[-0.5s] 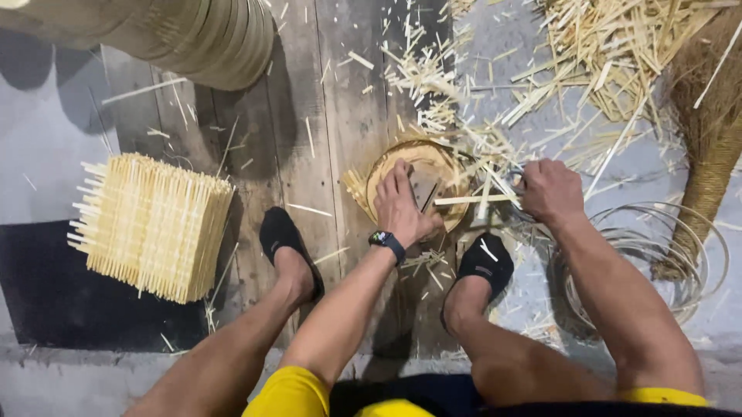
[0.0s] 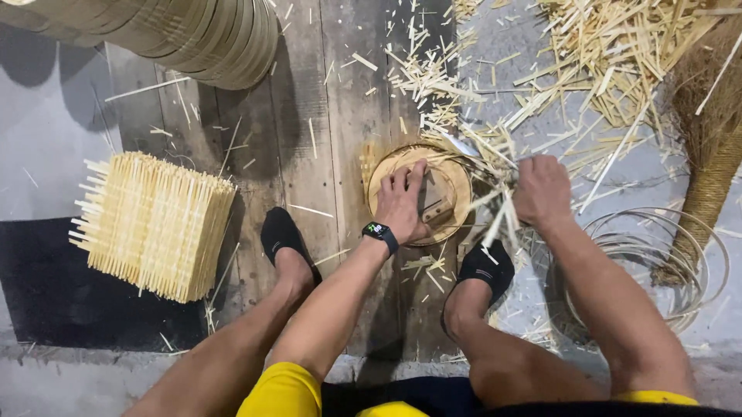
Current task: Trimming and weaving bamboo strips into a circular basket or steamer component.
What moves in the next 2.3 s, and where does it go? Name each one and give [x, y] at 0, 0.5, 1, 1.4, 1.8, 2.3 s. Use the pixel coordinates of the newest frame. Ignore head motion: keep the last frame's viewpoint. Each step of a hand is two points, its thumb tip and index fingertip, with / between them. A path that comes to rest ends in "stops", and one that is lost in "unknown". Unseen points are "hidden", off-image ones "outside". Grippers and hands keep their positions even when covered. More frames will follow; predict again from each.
large metal scissors: [492, 169] [480, 168] [483, 171] [483, 169] [483, 178] [570, 155]
left hand: [426, 231]/[422, 159] [440, 219]/[411, 158] [431, 222]/[410, 160] [413, 221]/[435, 165] [400, 227]/[440, 180] [384, 164]/[368, 154]
right hand: [517, 182]/[526, 174] [486, 188]/[512, 164] [503, 181]/[519, 169] [499, 182]/[520, 168] [501, 187]/[513, 164] [548, 182]/[594, 166]

